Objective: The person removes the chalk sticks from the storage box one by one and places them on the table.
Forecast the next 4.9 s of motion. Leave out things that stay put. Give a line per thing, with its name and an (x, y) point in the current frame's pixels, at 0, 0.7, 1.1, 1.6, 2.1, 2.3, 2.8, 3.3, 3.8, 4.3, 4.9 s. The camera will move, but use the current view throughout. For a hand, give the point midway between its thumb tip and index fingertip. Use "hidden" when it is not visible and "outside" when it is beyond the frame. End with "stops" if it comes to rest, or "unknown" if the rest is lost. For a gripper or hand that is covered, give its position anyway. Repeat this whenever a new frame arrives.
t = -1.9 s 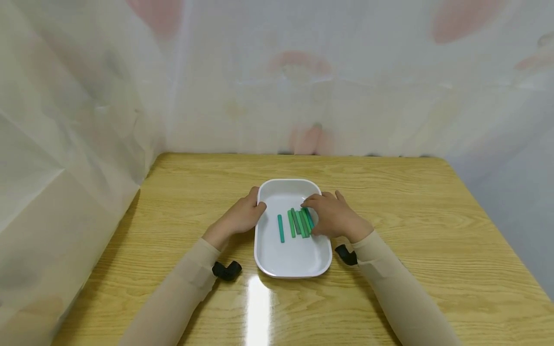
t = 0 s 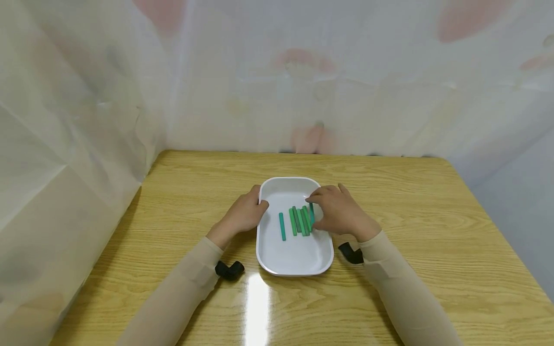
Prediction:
teal chalk stick: (313, 213) (314, 209) (314, 205) (315, 201) (323, 194) (326, 191) (334, 187) (337, 187) (338, 189) (339, 193) (338, 196)
right hand: (310, 215) (311, 210) (311, 206) (313, 201) (321, 194) (325, 191) (333, 187) (336, 187) (338, 189) (338, 191) (337, 194)

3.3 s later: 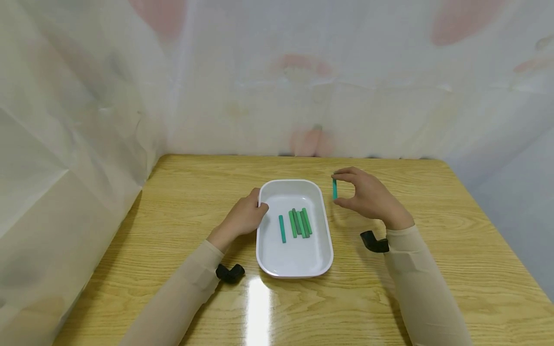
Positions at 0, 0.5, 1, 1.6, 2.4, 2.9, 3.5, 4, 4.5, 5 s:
teal chalk stick: (335, 189) (336, 191) (337, 194) (336, 198) stops
right hand: (334, 189) (336, 191) (336, 193) (335, 195) (335, 202) (336, 203) (336, 204) (335, 200) (331, 194) (328, 193)

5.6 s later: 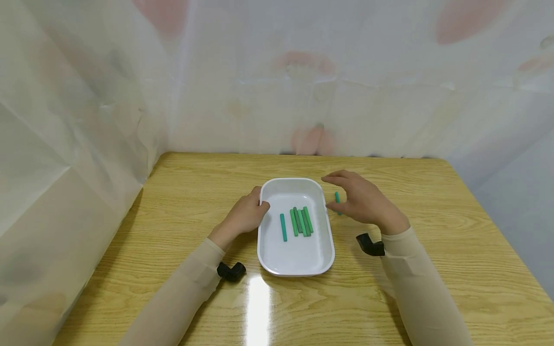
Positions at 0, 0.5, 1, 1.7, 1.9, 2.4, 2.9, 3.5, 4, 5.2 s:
right hand: (326, 193) (320, 196) (315, 201) (307, 210) (305, 213) (304, 219) stops

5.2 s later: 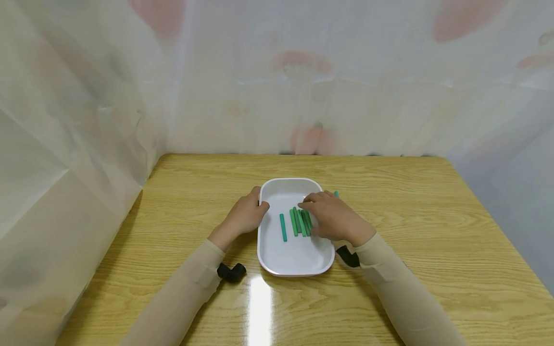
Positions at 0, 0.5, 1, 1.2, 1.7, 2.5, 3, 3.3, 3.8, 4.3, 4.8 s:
light green chalk stick: (309, 220) (308, 215) (309, 210) (311, 208) (313, 202) (320, 195) (326, 190) (331, 189) (339, 187) (344, 188) (348, 192)
right hand: (304, 220) (305, 216) (306, 210) (308, 208) (310, 202) (318, 194) (325, 190) (330, 188) (338, 186) (344, 187) (347, 191)

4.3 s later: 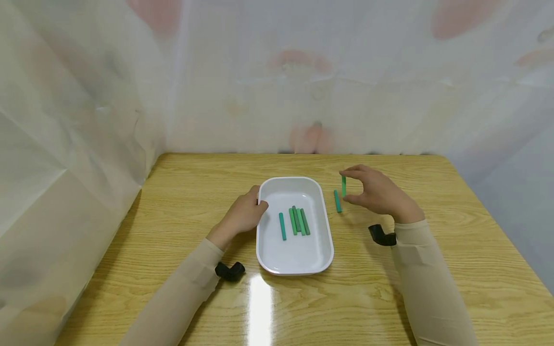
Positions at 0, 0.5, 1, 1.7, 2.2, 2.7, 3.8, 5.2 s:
light green chalk stick: (344, 186) (347, 190) (349, 195) (346, 198) stops
right hand: (344, 186) (346, 189) (347, 192) (346, 196) (344, 199) (344, 200) (340, 193) (323, 198)

